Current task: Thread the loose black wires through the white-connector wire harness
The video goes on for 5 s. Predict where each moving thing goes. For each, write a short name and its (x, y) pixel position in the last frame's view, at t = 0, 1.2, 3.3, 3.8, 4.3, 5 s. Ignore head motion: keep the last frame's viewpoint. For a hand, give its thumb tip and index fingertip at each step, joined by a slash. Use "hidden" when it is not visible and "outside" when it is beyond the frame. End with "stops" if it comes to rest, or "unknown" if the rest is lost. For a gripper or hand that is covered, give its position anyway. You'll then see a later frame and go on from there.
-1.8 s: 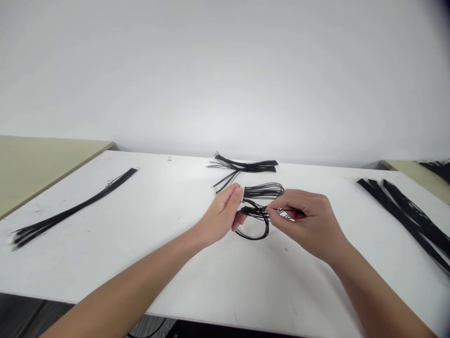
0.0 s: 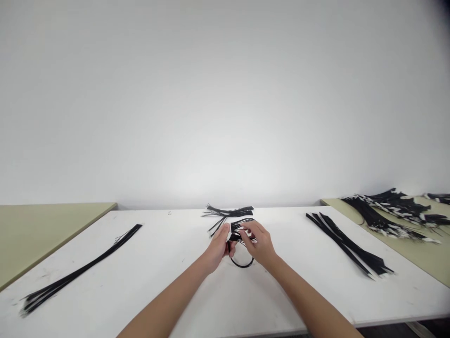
black wire harness with white connectors: (238, 236) (264, 216) hidden hidden hidden hidden
black wire harness with white connectors: (84, 269) (84, 269) (80, 271) (70, 272) (209, 179) (198, 168)
left hand: (230, 221)/(231, 234) (248, 237)/(244, 248) (162, 216)/(157, 216) (158, 218)/(154, 218) (201, 158)/(198, 155) (187, 160)/(183, 160)
right hand: (243, 233)/(240, 227) (289, 184)/(290, 190) unknown

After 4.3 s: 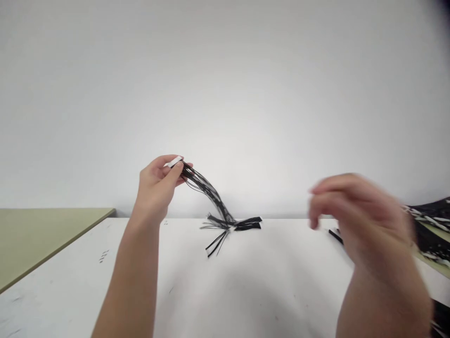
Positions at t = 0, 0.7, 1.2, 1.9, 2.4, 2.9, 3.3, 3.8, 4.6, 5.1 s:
black wire harness with white connectors: (205, 187) (211, 173) (238, 172) (241, 179) (246, 191) (251, 216) (240, 222) stops
left hand: (183, 164)/(182, 160) (163, 167)/(157, 168) (157, 169)/(153, 169) (204, 168)/(200, 166) (225, 179)/(227, 178) (245, 192)/(244, 201) (249, 191)/(247, 208) (248, 185)/(243, 201) (246, 183)/(238, 200) (246, 183)/(242, 198)
right hand: (298, 199)/(290, 193) (262, 212)/(261, 217) (266, 212)/(264, 215) (302, 176)/(301, 184) (337, 162)/(337, 163) (278, 180)/(271, 183) (257, 189)/(250, 194) (258, 194)/(255, 185) (250, 211)/(248, 214) (232, 233)/(244, 230)

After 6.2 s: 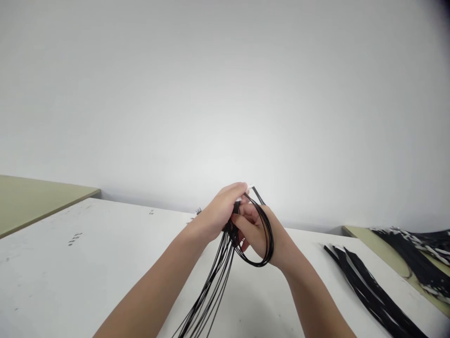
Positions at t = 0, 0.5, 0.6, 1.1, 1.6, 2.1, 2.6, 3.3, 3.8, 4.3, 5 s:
black wire harness with white connectors: (230, 233) (234, 234) (236, 234) (237, 235) (238, 231) (236, 221) (236, 216) (235, 211) (237, 210) (243, 201) (242, 203)
left hand: (248, 185)/(248, 200) (245, 180)/(244, 197) (246, 179)/(245, 196) (243, 178)/(242, 196) (243, 178)/(242, 196) (241, 177)/(243, 193) (240, 178)/(237, 193) (235, 172)/(234, 188) (235, 174)/(236, 191) (234, 173)/(236, 186) (220, 167)/(223, 174)
right hand: (235, 219)/(242, 231) (239, 216)/(245, 228) (238, 216)/(239, 223) (235, 220)/(238, 219) (241, 221)/(249, 223) (242, 221)/(247, 218) (254, 211)/(259, 219) (271, 196)/(266, 200) (278, 192)/(273, 196) (280, 192)/(277, 195) (260, 224)/(272, 240)

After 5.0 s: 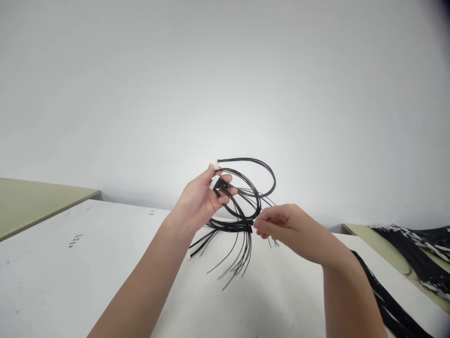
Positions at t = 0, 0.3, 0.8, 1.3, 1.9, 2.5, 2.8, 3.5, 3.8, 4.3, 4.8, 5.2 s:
left hand: (217, 166)/(220, 173) (224, 170)/(227, 176) (233, 174)/(237, 185) (232, 170)/(235, 184) (231, 172)/(235, 185) (233, 175)/(235, 186) (229, 172)/(233, 182) (231, 172)/(235, 186) (229, 174)/(234, 184) (234, 177)/(235, 186) stops
right hand: (257, 222)/(269, 237) (268, 192)/(266, 197) (273, 183)/(268, 188) (244, 202)/(248, 218) (244, 204)/(243, 210) (242, 200)/(239, 207) (244, 201)/(242, 205) (245, 200)/(251, 214) (245, 201)/(249, 214) (250, 202)/(256, 219) (259, 198)/(257, 209) (248, 206)/(247, 218)

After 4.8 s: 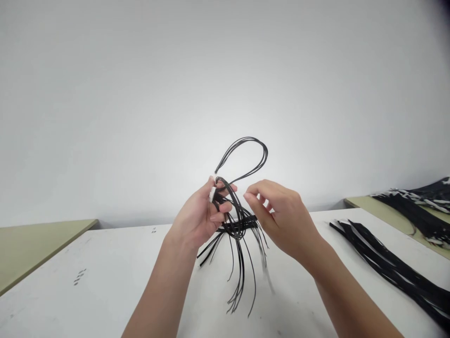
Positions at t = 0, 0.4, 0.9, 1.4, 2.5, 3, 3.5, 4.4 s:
black wire harness with white connectors: (231, 201) (232, 201) (231, 201) (233, 202) (235, 209) (237, 218) (237, 219) (233, 207)
left hand: (223, 180)/(222, 187) (222, 179)/(224, 188) (218, 174)/(222, 187) (221, 178)/(225, 190) (226, 179)/(231, 195) (233, 184)/(244, 206) (235, 187)/(243, 208) (215, 174)/(221, 187)
right hand: (250, 196)/(251, 207) (241, 206)/(243, 218) (259, 188)/(255, 195) (344, 157)/(319, 153) (259, 197)/(261, 210) (250, 197)/(249, 210) (247, 198)/(247, 211) (250, 191)/(275, 169)

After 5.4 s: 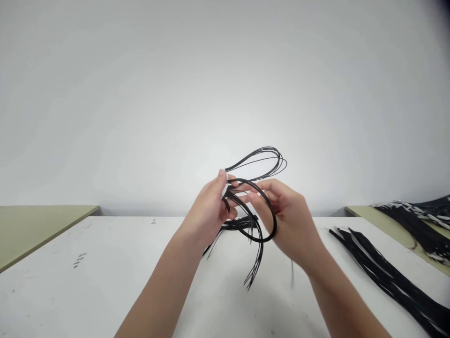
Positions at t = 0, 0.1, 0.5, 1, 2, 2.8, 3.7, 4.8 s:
black wire harness with white connectors: (243, 202) (242, 204) (247, 204) (249, 206) (247, 205) (247, 206) (253, 212) (245, 202)
left hand: (230, 169)/(237, 183) (228, 169)/(236, 183) (229, 169)/(234, 186) (235, 171)/(240, 188) (234, 170)/(241, 190) (236, 171)/(242, 191) (250, 179)/(256, 202) (226, 165)/(237, 179)
right hand: (253, 195)/(250, 196) (272, 190)/(270, 196) (341, 167)/(325, 159) (319, 173)/(315, 168) (281, 201)/(278, 205) (282, 194)/(279, 200) (269, 191)/(264, 195) (253, 197)/(258, 204)

